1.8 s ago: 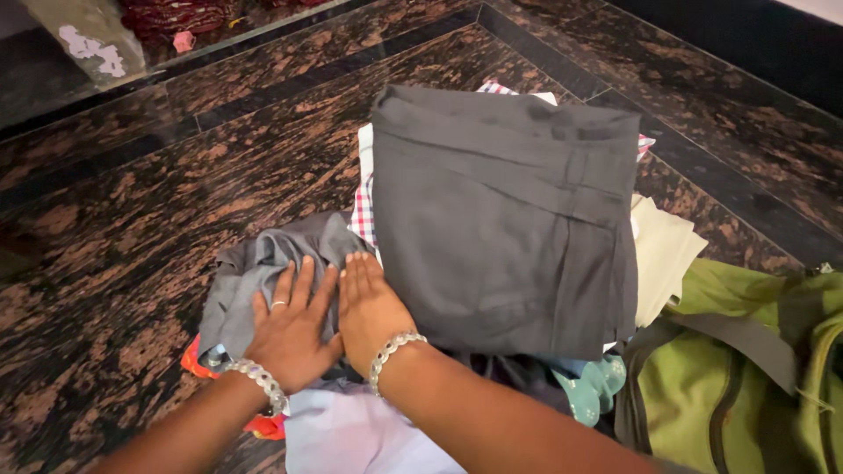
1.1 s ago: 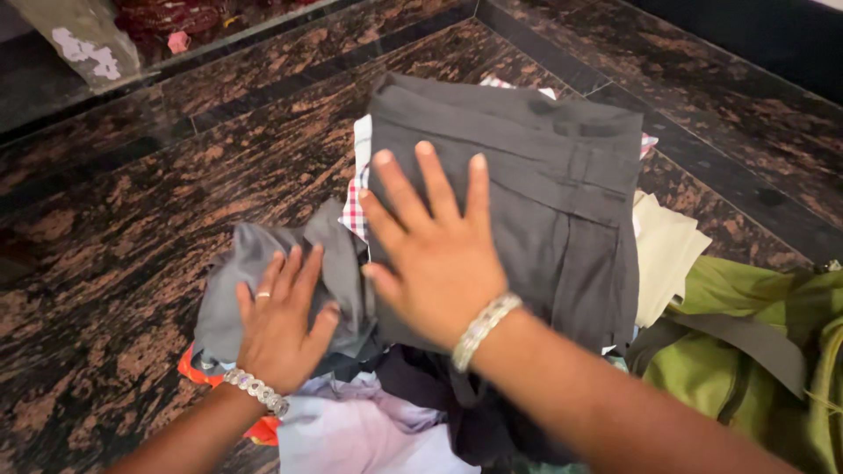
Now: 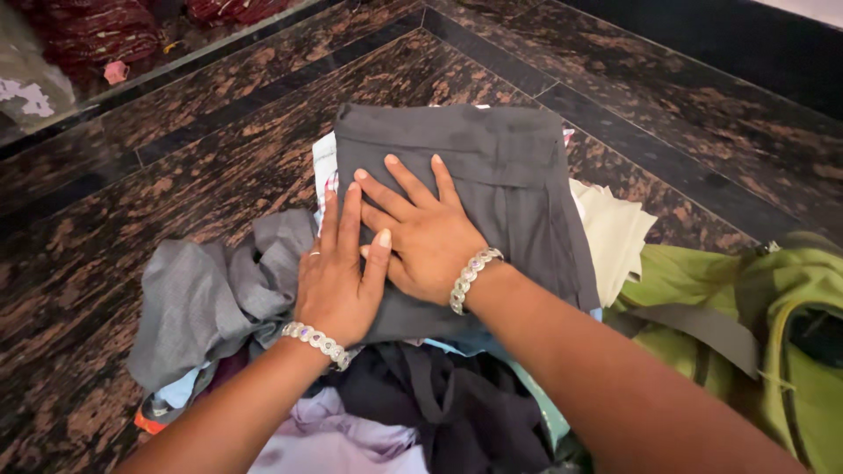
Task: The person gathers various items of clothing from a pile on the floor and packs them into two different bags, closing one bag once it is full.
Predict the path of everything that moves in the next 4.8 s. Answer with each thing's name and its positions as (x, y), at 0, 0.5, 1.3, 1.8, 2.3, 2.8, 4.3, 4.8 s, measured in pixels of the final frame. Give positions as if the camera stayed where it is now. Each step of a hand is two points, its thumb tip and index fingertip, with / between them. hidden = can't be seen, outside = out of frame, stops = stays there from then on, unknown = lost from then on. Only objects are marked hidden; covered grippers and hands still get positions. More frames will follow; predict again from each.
lime green duffel bag: (744, 349) (744, 349) (744, 349) (744, 349) (744, 349) (744, 349) outside outside
left hand: (384, 239)/(349, 184) (425, 241)/(381, 175) (456, 252)/(438, 197) (511, 239)/(487, 182) (706, 292)/(703, 226) outside (792, 456)/(773, 435) (737, 413)/(730, 412)
right hand: (379, 250)/(359, 199) (432, 245)/(422, 179) (467, 257)/(460, 197) (594, 337)/(570, 275) (740, 330)/(735, 248) outside outside/(735, 470) outside

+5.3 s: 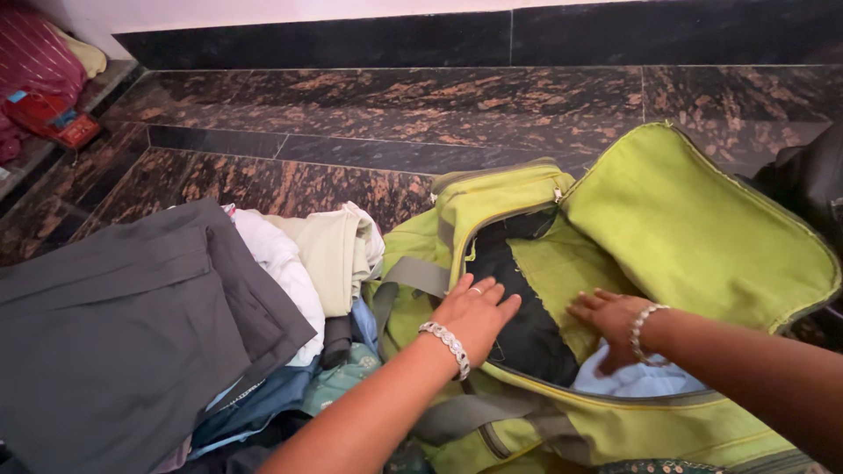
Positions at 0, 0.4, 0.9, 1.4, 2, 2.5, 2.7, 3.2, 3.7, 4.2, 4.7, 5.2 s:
light blue buttoned garment: (639, 379) (631, 369) (633, 367) (581, 330) (582, 335) (573, 290) (574, 294) (571, 282) (531, 262) (464, 264) (390, 257) (355, 254)
left hand: (488, 325)/(514, 298) (502, 326)/(543, 286) (508, 330)/(534, 300) (503, 339)/(531, 298) (507, 337)/(534, 282) (525, 314)/(500, 229) (532, 313)/(513, 244) (524, 300)/(508, 235) (495, 277)/(488, 242) (432, 255)/(427, 223) (357, 249)/(360, 226) (309, 254)/(316, 233)
right hand: (600, 372)/(566, 302) (631, 414)/(593, 354) (620, 396)/(605, 381) (567, 304)/(567, 280) (558, 311)/(558, 290) (550, 277)/(533, 254) (548, 280)/(534, 252) (542, 270)/(534, 244) (511, 252)/(489, 228) (466, 257)/(449, 214) (408, 250)/(371, 211) (371, 250)/(333, 215)

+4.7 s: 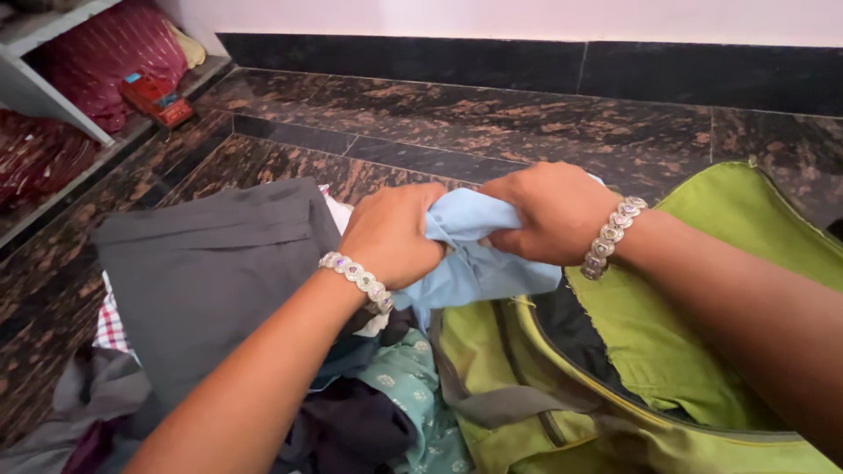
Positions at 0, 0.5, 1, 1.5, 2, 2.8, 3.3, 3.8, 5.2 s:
light blue buttoned garment: (474, 250) (445, 243) (416, 212) (360, 202) (292, 213) (183, 210) (103, 213) (163, 237) (168, 287)
left hand: (448, 238)/(452, 219) (408, 236)/(414, 219) (365, 223)/(369, 202) (297, 224)/(311, 197) (217, 237)/(230, 197) (104, 252)/(109, 203) (45, 255)/(40, 220) (100, 305)/(110, 269) (169, 287)/(127, 223)
right hand: (495, 246)/(462, 207) (462, 241)/(430, 206) (431, 220)/(393, 183) (391, 221)/(341, 174) (322, 232)/(261, 181) (226, 228)/(145, 176) (179, 228)/(71, 184) (220, 276)/(148, 249) (177, 278)/(147, 235)

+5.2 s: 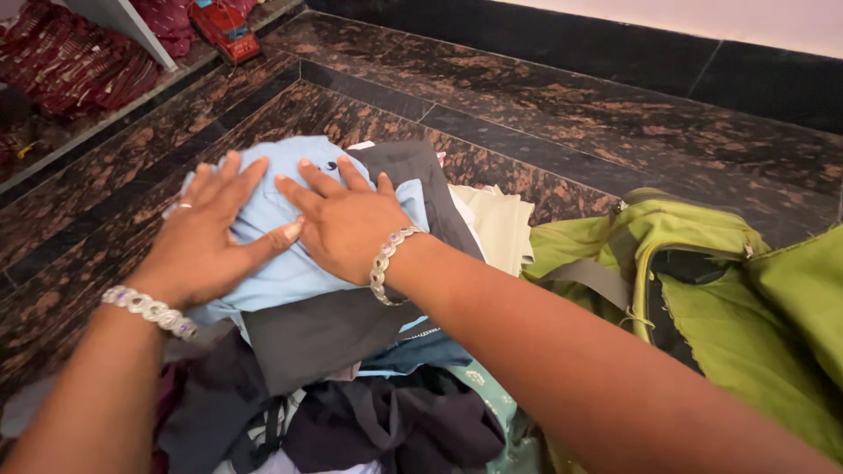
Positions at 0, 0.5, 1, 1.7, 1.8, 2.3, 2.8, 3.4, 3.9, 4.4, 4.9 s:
light blue buttoned garment: (290, 237) (289, 256) (295, 255) (292, 268) (292, 261) (293, 260) (282, 240) (283, 253) (241, 245) (48, 353) (41, 386)
folded dark gray trousers: (342, 296) (342, 296) (342, 296) (342, 296) (342, 296) (342, 296) (342, 296) (373, 315) (338, 316) (194, 392) (178, 409)
left hand: (291, 237)/(259, 160) (288, 213)/(279, 191) (282, 212)/(275, 185) (282, 220)/(273, 210) (282, 214)/(274, 199) (285, 208)/(272, 184) (257, 192)/(166, 177) (239, 245)/(260, 245) (193, 235)/(204, 237) outside/(19, 347) outside/(36, 389)
right hand: (304, 231)/(279, 178) (310, 241)/(298, 204) (309, 241)/(294, 202) (306, 257)/(295, 220) (305, 257)/(294, 215) (305, 255)/(298, 210) (321, 258)/(371, 157) (372, 240)/(453, 189) (357, 234)/(392, 229) (195, 299)/(253, 262) (182, 322)/(270, 272)

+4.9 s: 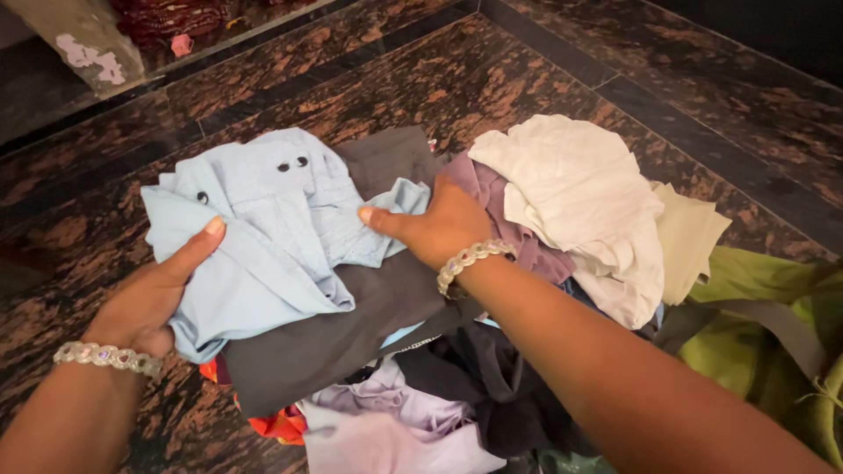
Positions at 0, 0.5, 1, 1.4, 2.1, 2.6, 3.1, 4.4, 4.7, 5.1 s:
light blue buttoned garment: (263, 237) (240, 250) (254, 250) (268, 260) (273, 269) (299, 281) (282, 288) stops
folded dark gray trousers: (349, 296) (323, 295) (333, 301) (340, 311) (354, 310) (342, 333) (369, 314) (358, 232) stops
left hand: (220, 229)/(232, 237) (222, 253)/(138, 228) (298, 238)/(274, 210) (315, 257)/(295, 226) (338, 269)/(298, 228) (315, 228)/(303, 247) (348, 252)/(323, 228) (435, 226)/(421, 175) (461, 253)/(452, 203) (462, 253)/(453, 204)
right hand: (367, 221)/(437, 200) (334, 264)/(311, 199) (344, 295)/(333, 245) (353, 306)/(342, 256) (350, 297)/(354, 237) (343, 320)/(353, 269) (355, 344)/(359, 257) (444, 252)/(446, 187) (453, 270)/(465, 203) (456, 269)/(467, 203)

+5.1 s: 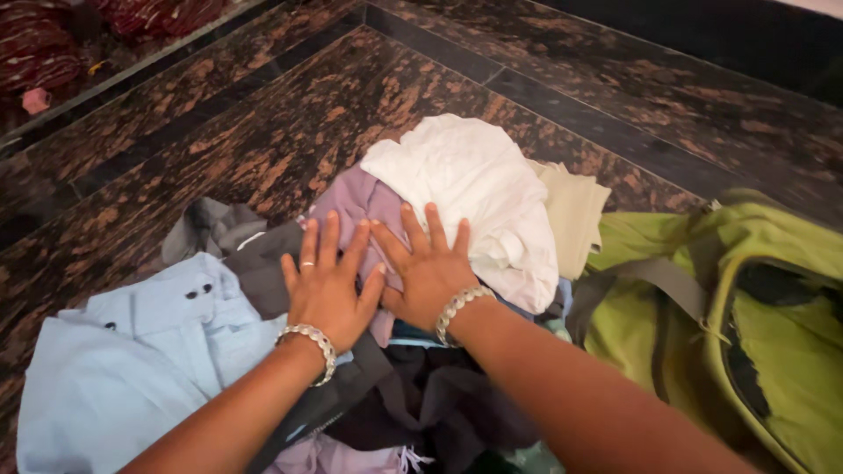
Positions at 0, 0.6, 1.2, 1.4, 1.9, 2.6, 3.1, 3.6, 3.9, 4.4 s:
lime green duffel bag: (724, 329) (724, 329) (724, 329) (724, 329) (724, 329) (724, 329) outside outside outside outside
left hand: (382, 273)/(364, 223) (469, 272)/(458, 214) (598, 288)/(587, 231) (651, 300)/(640, 244) (759, 324)/(759, 267) (811, 367)/(817, 311) (818, 368)/(840, 315) (776, 383)/(789, 354) (758, 411)/(717, 377) (724, 339)/(713, 324)
right hand: (379, 292)/(377, 221) (481, 308)/(461, 235) (602, 321)/(591, 249) (648, 324)/(642, 257) (747, 335)/(742, 285) (766, 356)/(778, 307) (783, 348)/(786, 304) (685, 424)/(667, 410) outside/(646, 404) (741, 432)/(720, 439)

